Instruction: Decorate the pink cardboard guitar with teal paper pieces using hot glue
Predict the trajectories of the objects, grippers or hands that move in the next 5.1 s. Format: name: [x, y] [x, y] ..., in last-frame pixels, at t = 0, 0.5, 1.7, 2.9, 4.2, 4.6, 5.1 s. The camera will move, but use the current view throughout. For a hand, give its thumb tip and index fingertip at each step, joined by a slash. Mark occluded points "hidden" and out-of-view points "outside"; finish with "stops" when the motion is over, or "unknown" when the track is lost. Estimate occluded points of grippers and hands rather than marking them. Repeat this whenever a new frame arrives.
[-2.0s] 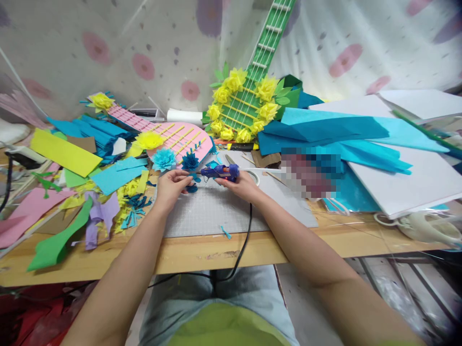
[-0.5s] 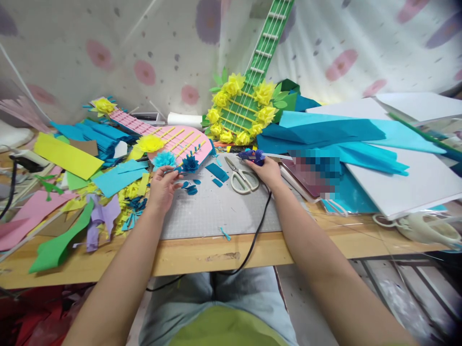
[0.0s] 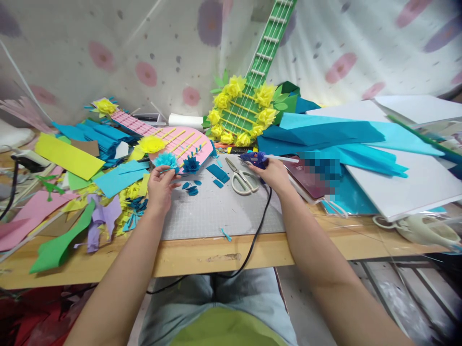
small teal paper leaf: [177, 170] [177, 169] [184, 173] [191, 175] [219, 155] [213, 153] [215, 155]
left hand: [177, 170]/[168, 168] [176, 170]/[169, 166] [185, 170]/[180, 162] [191, 175]/[180, 171] [191, 163]/[194, 158] [209, 177]/[215, 175] [204, 168]/[202, 167]
right hand: [250, 166]/[259, 165] [239, 179]/[248, 181] [182, 173]/[191, 172] [192, 177]/[196, 172] [219, 159]/[222, 156] [214, 160]/[212, 152] [217, 156]/[221, 152]

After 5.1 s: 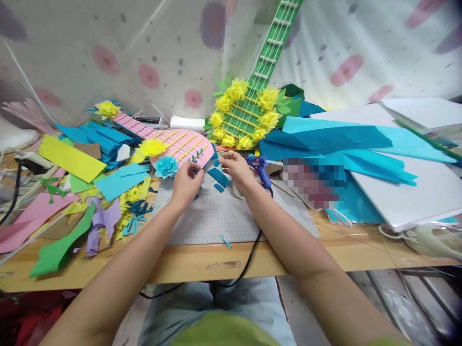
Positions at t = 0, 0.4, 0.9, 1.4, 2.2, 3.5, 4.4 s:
small teal paper leaf: [217, 160] [210, 174] [209, 178] [202, 166] [196, 168] [197, 169] hidden
left hand: [205, 172]/[203, 171] [212, 173]/[201, 167] [208, 176]/[204, 164] [197, 177]/[206, 166] [194, 168]/[196, 168] [195, 167]/[197, 168] [198, 176]/[200, 149]
right hand: [218, 160]/[222, 156] [212, 172]/[216, 166] [211, 182]/[213, 180] [217, 174]/[220, 172] [202, 179]/[206, 172] [201, 178]/[203, 168] [203, 178]/[202, 167]

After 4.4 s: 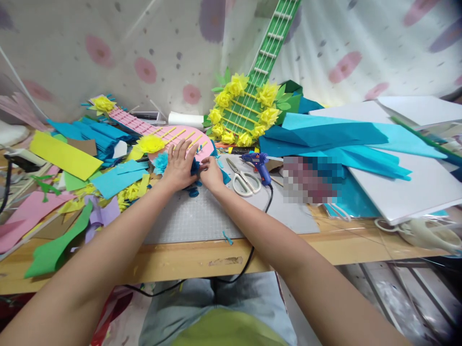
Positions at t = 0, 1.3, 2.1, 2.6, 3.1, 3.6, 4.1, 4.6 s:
blue-purple hot glue gun: [259, 161] [259, 161] [256, 160] [264, 151] [244, 163] [222, 177] stops
small teal paper leaf: [198, 183] [198, 183] [197, 184] [192, 180] stops
left hand: [198, 173]/[200, 145] [188, 179]/[187, 181] [195, 186]/[197, 183] [192, 181]/[190, 178] stops
right hand: [203, 175]/[202, 164] [241, 178]/[238, 178] [252, 171]/[259, 167] [254, 157]/[254, 158] unknown

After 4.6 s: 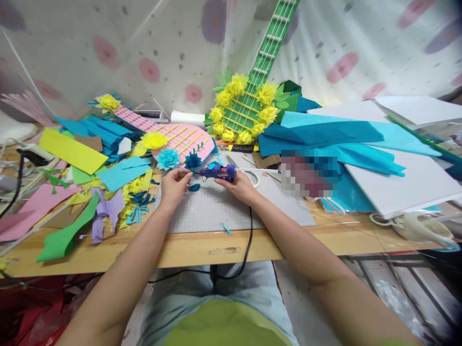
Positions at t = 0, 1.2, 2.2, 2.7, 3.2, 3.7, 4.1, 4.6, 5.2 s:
blue-purple hot glue gun: [220, 173] [253, 155] stops
small teal paper leaf: [193, 174] [180, 167] [154, 163] [157, 164] [180, 158] [186, 160] [187, 159] [189, 156] [191, 155]
left hand: [193, 173]/[190, 173] [179, 168]/[179, 167] [155, 163]/[145, 163] [159, 163]/[147, 162] [180, 159]/[172, 149] [186, 162]/[181, 155] [186, 161]/[183, 156] [189, 152]/[184, 158] [190, 151]/[184, 157]
right hand: [215, 180]/[215, 175] [248, 159]/[254, 159] [187, 170]/[184, 161] [186, 166]/[184, 163] [193, 165]/[190, 164] stops

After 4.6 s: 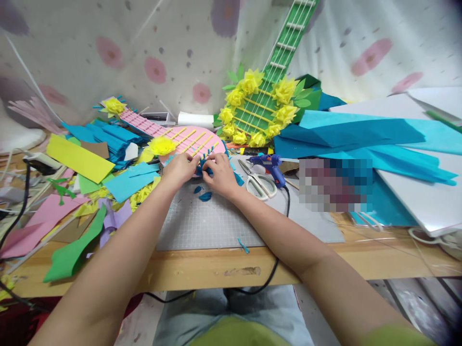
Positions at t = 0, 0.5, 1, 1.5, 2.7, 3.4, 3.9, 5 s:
small teal paper leaf: [197, 189] [197, 189] [197, 189] [197, 189] [199, 187] [207, 195] [205, 190] [202, 190]
left hand: [199, 158]/[194, 163] [200, 156]/[193, 162] [199, 153]/[194, 160] [199, 156]/[195, 163] [200, 189]/[196, 191] [206, 195]/[204, 194] [203, 192]/[204, 186] [202, 192]/[196, 190]
right hand: [204, 171]/[202, 171] [204, 171]/[201, 171] [204, 171]/[201, 171] [204, 171]/[202, 170] [276, 191]/[279, 192] [266, 169]/[275, 163] [262, 168]/[267, 164] [262, 166]/[265, 164]

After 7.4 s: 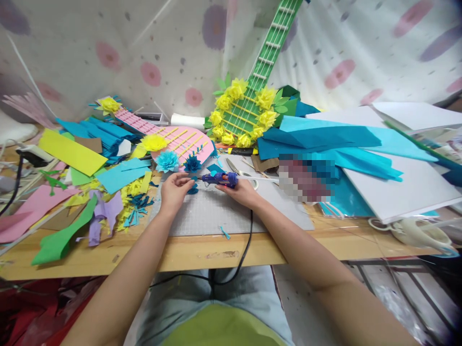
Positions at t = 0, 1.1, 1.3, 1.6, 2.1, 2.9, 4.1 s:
blue-purple hot glue gun: [222, 179] [246, 160] [254, 158] [251, 160] stops
small teal paper leaf: [195, 178] [196, 179] [193, 178] [193, 178] [202, 184] [201, 179] [220, 166]
left hand: [196, 180]/[188, 175] [197, 181]/[192, 174] [193, 179]/[189, 172] [194, 179]/[189, 170] [201, 185]/[192, 158] [200, 182]/[180, 160] [198, 168]/[198, 155]
right hand: [216, 186]/[218, 185] [238, 166]/[241, 165] [246, 162]/[251, 161] [243, 165]/[252, 162] [218, 182]/[217, 174] [203, 181]/[209, 174] [220, 168]/[218, 168]

